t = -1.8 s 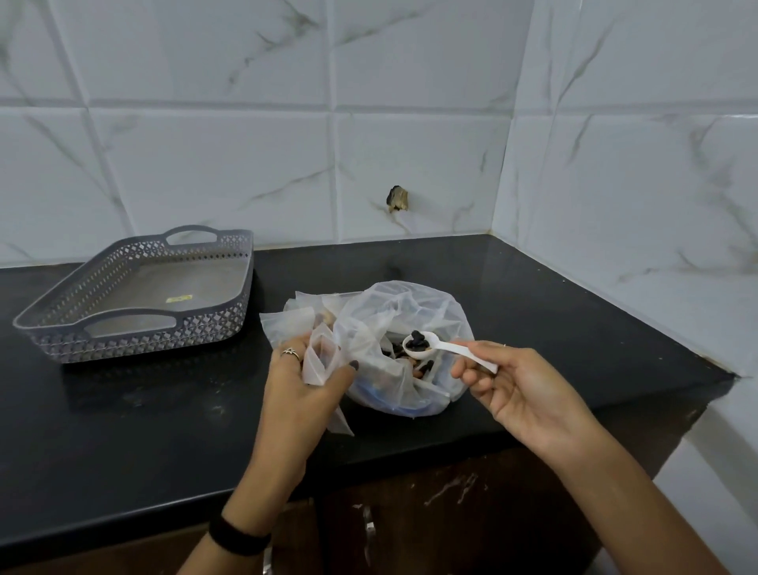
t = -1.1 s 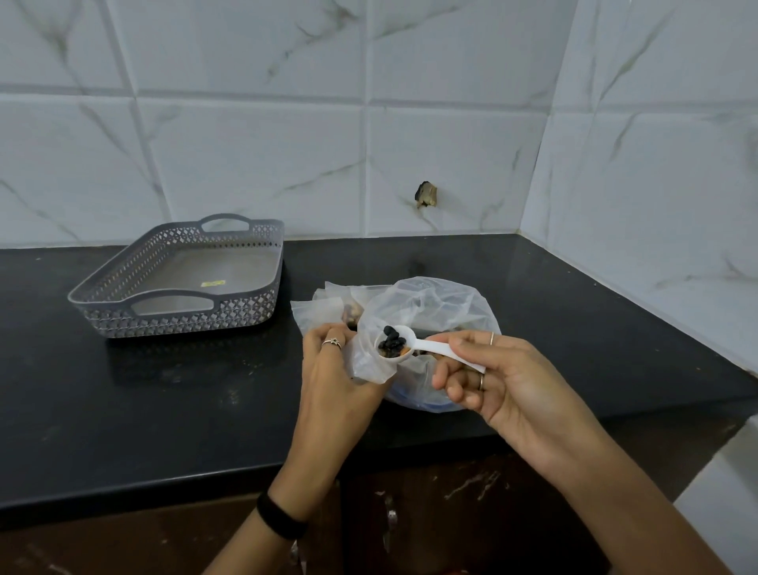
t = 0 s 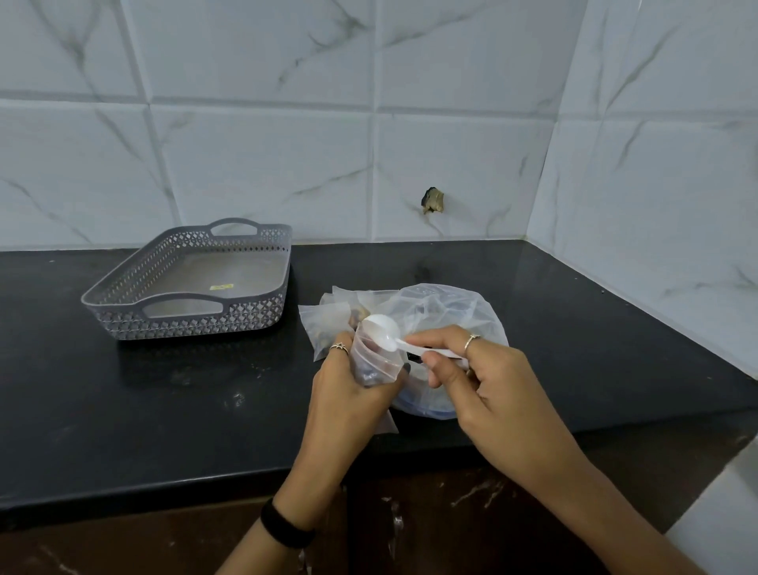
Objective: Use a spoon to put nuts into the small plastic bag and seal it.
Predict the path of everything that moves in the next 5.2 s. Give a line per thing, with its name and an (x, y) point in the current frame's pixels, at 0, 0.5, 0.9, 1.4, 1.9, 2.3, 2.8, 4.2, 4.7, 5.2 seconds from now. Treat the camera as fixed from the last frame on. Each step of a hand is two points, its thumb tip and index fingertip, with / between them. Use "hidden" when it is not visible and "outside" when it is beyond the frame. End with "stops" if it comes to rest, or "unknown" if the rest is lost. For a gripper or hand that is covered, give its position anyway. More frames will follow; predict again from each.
white plastic spoon: (409, 346) (474, 339) (456, 340) (423, 352) (436, 355) (445, 356) (459, 358) (378, 369) (404, 348) (481, 369)
small zip bag of nuts: (377, 373) (370, 406) (371, 403) (373, 399) (367, 375) (372, 370) (350, 381) (359, 396) (355, 392) (352, 405)
left hand: (408, 367)/(384, 350) (389, 381)/(375, 371) (392, 376)/(381, 367) (392, 376)/(378, 360) (382, 350)/(389, 332) (390, 345)/(399, 321) (372, 359)/(371, 331) (392, 382)/(369, 342) (387, 375)/(367, 341) (383, 377)/(368, 358)
right hand: (424, 352)/(399, 337) (486, 337)/(469, 332) (464, 336)/(447, 325) (436, 348)/(418, 350) (433, 349)/(416, 356) (434, 354)/(423, 349) (473, 359)/(451, 355) (396, 373)/(369, 359) (434, 349)/(406, 337) (486, 365)/(473, 366)

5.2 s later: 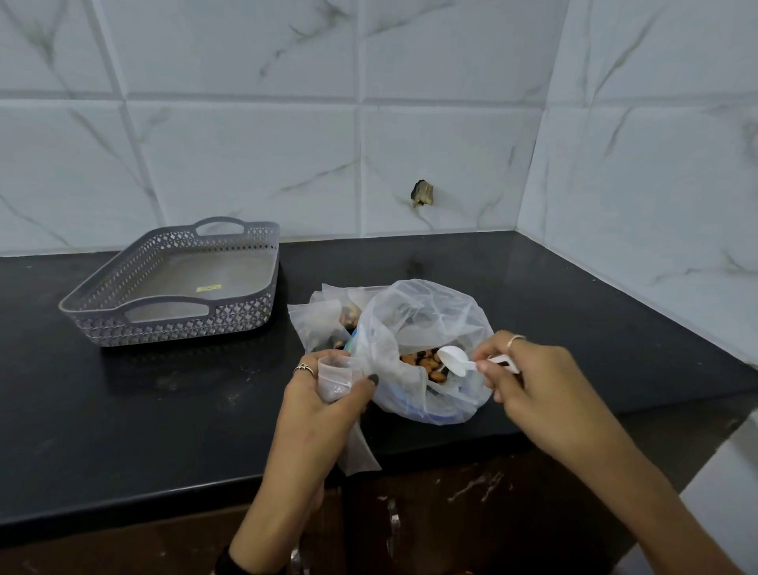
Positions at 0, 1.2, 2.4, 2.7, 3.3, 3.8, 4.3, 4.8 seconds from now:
white plastic spoon: (474, 364) (461, 354) (469, 330) (479, 305) (500, 317) (495, 309) (450, 355) (474, 321)
large plastic bag of nuts: (423, 352) (434, 345) (433, 345) (465, 322) (456, 324) stops
small zip bag of nuts: (343, 405) (379, 398) (394, 382) (447, 394) (389, 404) (416, 383) (417, 386) (411, 383)
left hand: (374, 376)/(359, 357) (399, 359)/(385, 339) (392, 343)/(364, 338) (445, 351)/(422, 347) (410, 361)/(387, 337) (455, 370)/(434, 337) (469, 369)/(432, 341) (450, 366)/(421, 336)
right hand: (479, 360)/(465, 362) (468, 348)/(452, 355) (475, 329)/(459, 331) (483, 301)/(474, 301) (514, 309)/(502, 311) (528, 294)/(499, 301) (465, 354)/(441, 352) (496, 314)/(471, 313)

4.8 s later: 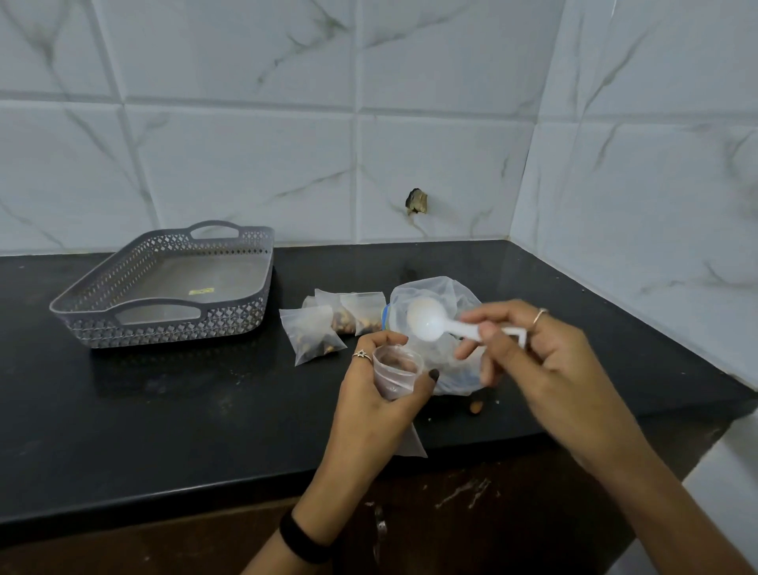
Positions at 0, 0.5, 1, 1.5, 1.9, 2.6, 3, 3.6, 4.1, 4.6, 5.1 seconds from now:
white plastic spoon: (459, 328) (481, 331) (473, 330) (479, 341) stops
small zip bag of nuts: (398, 389) (392, 395) (392, 396) (379, 389) (379, 388) (414, 410) (398, 409) (381, 402) (356, 407) (358, 395) (334, 342)
left hand: (436, 373)/(409, 342) (430, 379)/(406, 346) (429, 382)/(404, 350) (423, 373)/(385, 338) (405, 391)/(369, 332) (385, 369)/(396, 363) (375, 368)/(387, 374) (361, 379)/(371, 386) (338, 371)/(352, 367) (357, 389)/(363, 378) (330, 336)/(301, 328)
right hand: (480, 322)/(457, 320) (498, 324)/(483, 322) (474, 322)/(466, 327) (471, 332)/(463, 327) (385, 408)/(378, 391) (428, 356)/(416, 349) (407, 374)/(407, 370) (391, 367)/(388, 380) (364, 375)/(355, 367) (369, 370)/(362, 365) (342, 355)/(355, 315)

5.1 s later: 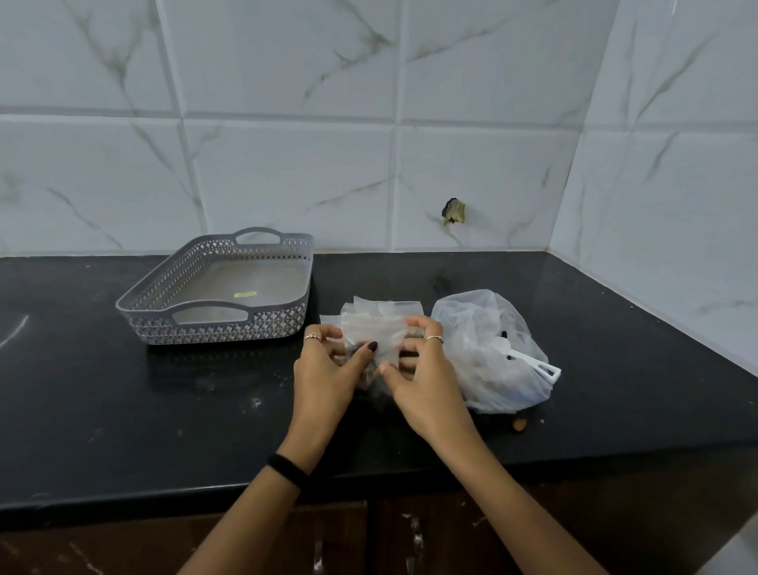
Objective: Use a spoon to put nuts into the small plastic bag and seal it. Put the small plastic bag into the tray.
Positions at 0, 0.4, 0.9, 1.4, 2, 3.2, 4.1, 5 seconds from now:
small zip bag of nuts: (375, 350) (372, 353) (370, 349) (373, 353) (373, 352) (365, 362) (259, 262) (230, 275)
left hand: (372, 343)/(343, 334) (369, 358)/(364, 347) (370, 357)/(365, 345) (366, 357)/(359, 332) (361, 354)/(350, 329) (358, 356)/(352, 315) (240, 252)/(248, 242) (208, 262)/(213, 263)
right hand: (383, 363)/(397, 324) (381, 360)/(376, 346) (380, 372)/(375, 346) (431, 336)/(418, 328) (389, 361)/(378, 343) (382, 374)/(381, 326) (265, 262)/(262, 239) (235, 270)/(233, 269)

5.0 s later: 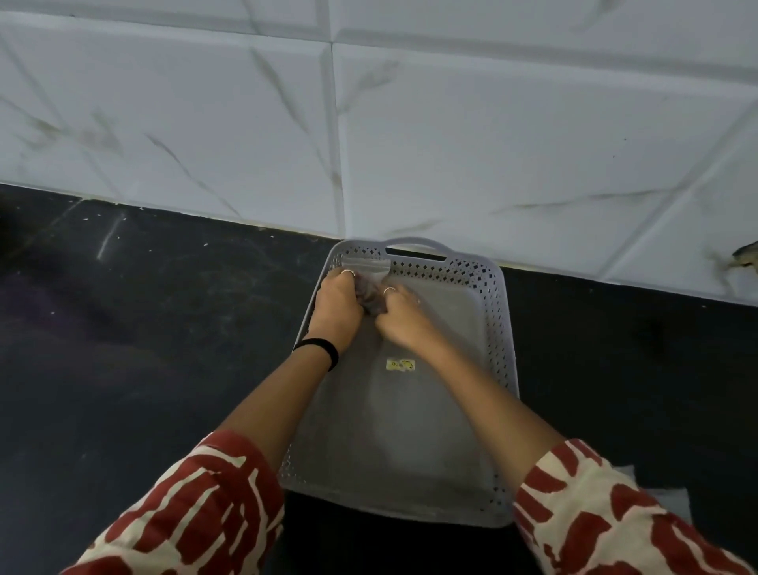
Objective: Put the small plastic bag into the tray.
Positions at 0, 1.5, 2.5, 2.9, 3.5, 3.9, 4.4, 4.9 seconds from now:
small zip bag of nuts: hidden (611, 550) (412, 286) (404, 284) (392, 279) stops
small zip bag of nuts: (664, 523) (664, 523) (664, 523) (664, 523) (664, 523) (667, 542) (699, 531) (671, 411)
left hand: (350, 296)/(356, 293) (589, 541)/(591, 561) (402, 307)/(395, 272) (389, 298)/(388, 282) (544, 372)/(538, 346) (649, 524)/(634, 521) (681, 526)/(674, 517) (629, 422)/(628, 386)
right hand: (386, 317)/(380, 303) outside/(655, 547) (429, 299)/(429, 289) (422, 296)/(419, 283) (633, 404)/(619, 393) (691, 527)/(683, 481) (725, 505)/(702, 466) (680, 388)/(689, 354)

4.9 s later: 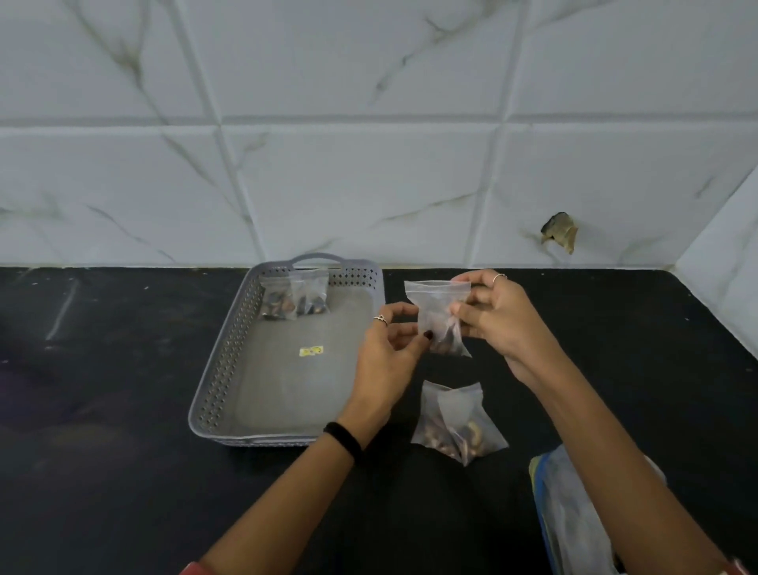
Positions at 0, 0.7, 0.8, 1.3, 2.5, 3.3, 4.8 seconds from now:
small zip bag of nuts: (439, 317) (333, 288) (334, 285) (333, 287) (341, 291) (341, 291) hidden
small zip bag of nuts: (471, 423) (471, 423) (471, 423) (471, 423) (475, 424) (477, 371) (357, 287)
left hand: (429, 334)/(422, 310) (324, 304)/(331, 295) (324, 302)/(332, 293) (333, 310)/(332, 288) (451, 399)/(447, 360) (453, 348)/(459, 346) (346, 308)/(353, 289)
right hand: (453, 305)/(451, 283) (358, 304)/(349, 294) (358, 303)/(342, 298) (350, 305)/(345, 303) (490, 413)/(489, 392) (484, 380)/(479, 371) (364, 311)/(363, 304)

